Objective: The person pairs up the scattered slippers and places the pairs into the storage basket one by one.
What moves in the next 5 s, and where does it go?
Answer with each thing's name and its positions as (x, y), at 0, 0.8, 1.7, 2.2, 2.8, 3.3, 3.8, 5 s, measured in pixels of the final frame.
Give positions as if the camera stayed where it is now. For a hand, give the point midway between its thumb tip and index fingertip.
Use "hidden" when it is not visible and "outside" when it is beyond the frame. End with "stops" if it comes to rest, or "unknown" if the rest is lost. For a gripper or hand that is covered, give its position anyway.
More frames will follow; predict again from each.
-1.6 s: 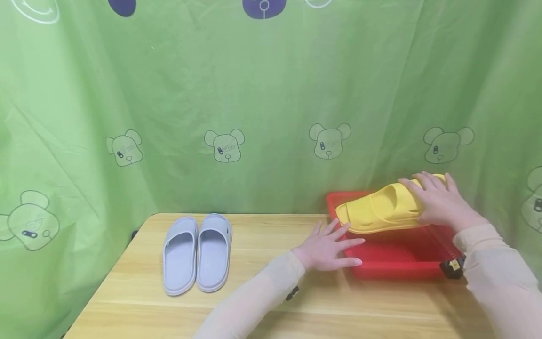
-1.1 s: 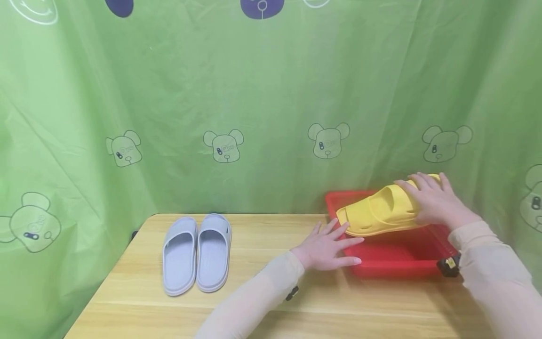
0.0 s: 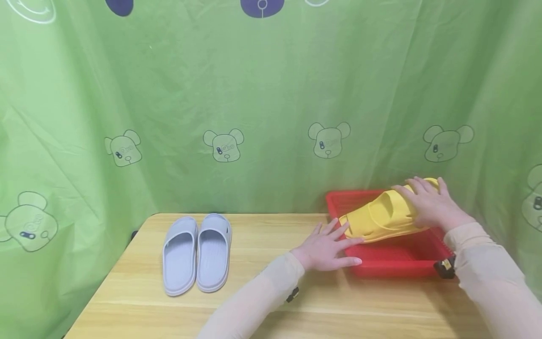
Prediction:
right hand: (416, 202) (415, 201) (412, 198) (395, 202) (399, 196) (406, 198) (407, 198) (410, 205)

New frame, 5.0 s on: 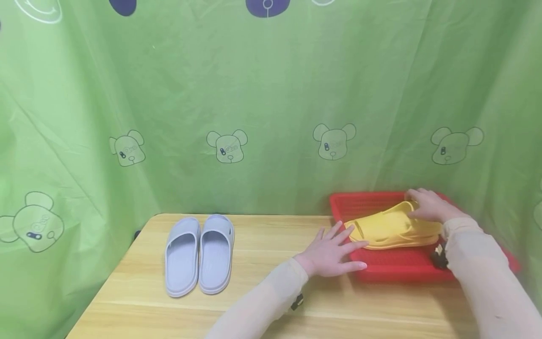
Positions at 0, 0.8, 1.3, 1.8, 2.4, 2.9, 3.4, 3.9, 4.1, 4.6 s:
right hand: (416, 208) (415, 208) (410, 195) (413, 189) (417, 184) (416, 188) (414, 197) (407, 209) (402, 213) (386, 219)

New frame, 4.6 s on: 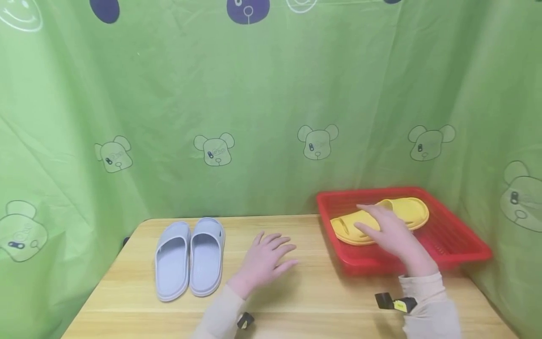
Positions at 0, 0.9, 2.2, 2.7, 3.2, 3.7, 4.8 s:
left hand: (309, 252) (274, 242) (223, 222) (207, 222) (195, 223) (191, 227) (189, 228)
right hand: (368, 214) (340, 220) (304, 243) (296, 251) (285, 261) (272, 272) (237, 266)

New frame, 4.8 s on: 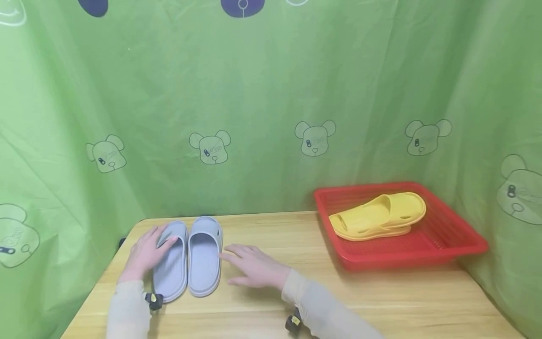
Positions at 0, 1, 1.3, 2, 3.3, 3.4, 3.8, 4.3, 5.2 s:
lavender-gray slipper: (171, 262) (171, 262) (171, 262) (170, 260) (179, 264) (179, 265) (179, 267) (179, 267) (178, 252)
left hand: (186, 228) (190, 225) (190, 225) (191, 225) (202, 229) (203, 229) (203, 233) (202, 232) (198, 221)
right hand: (236, 265) (220, 242) (219, 239) (218, 230) (220, 224) (221, 224) (222, 224) (227, 222) (226, 218)

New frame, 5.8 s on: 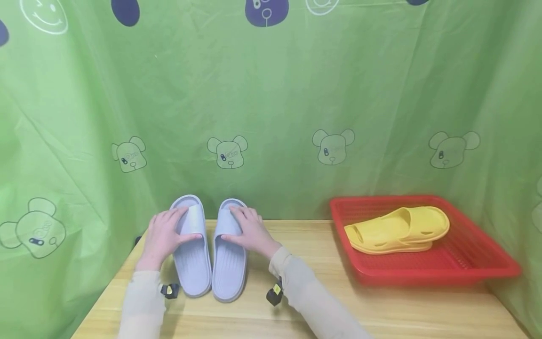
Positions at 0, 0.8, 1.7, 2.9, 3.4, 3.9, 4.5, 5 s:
lavender-gray slipper: (191, 246) (191, 241) (191, 240) (187, 234) (186, 233) (193, 230) (199, 224) (204, 224)
lavender-gray slipper: (230, 250) (240, 244) (254, 240) (268, 221) (269, 217) (265, 216) (265, 213) (262, 212)
left hand: (209, 220) (202, 219) (197, 219) (186, 218) (185, 219) (192, 220) (198, 220) (207, 220)
right hand: (240, 220) (251, 218) (273, 217) (292, 207) (295, 205) (293, 206) stops

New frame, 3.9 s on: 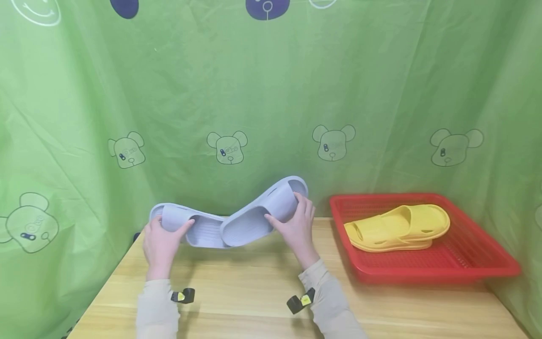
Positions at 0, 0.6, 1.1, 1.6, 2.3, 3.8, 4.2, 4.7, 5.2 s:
lavender-gray slipper: (192, 227) (198, 221) (203, 221) (206, 221) (206, 222) (200, 224) (194, 228) stops
lavender-gray slipper: (264, 214) (265, 210) (262, 210) (260, 211) (257, 215) (243, 220) (237, 221) (234, 222) (234, 229)
left hand: (191, 217) (197, 217) (206, 217) (207, 213) (210, 214) (203, 216) (198, 219) stops
right hand: (293, 204) (293, 205) (290, 206) (290, 207) (286, 210) (272, 218) (268, 219) (267, 221) (264, 224)

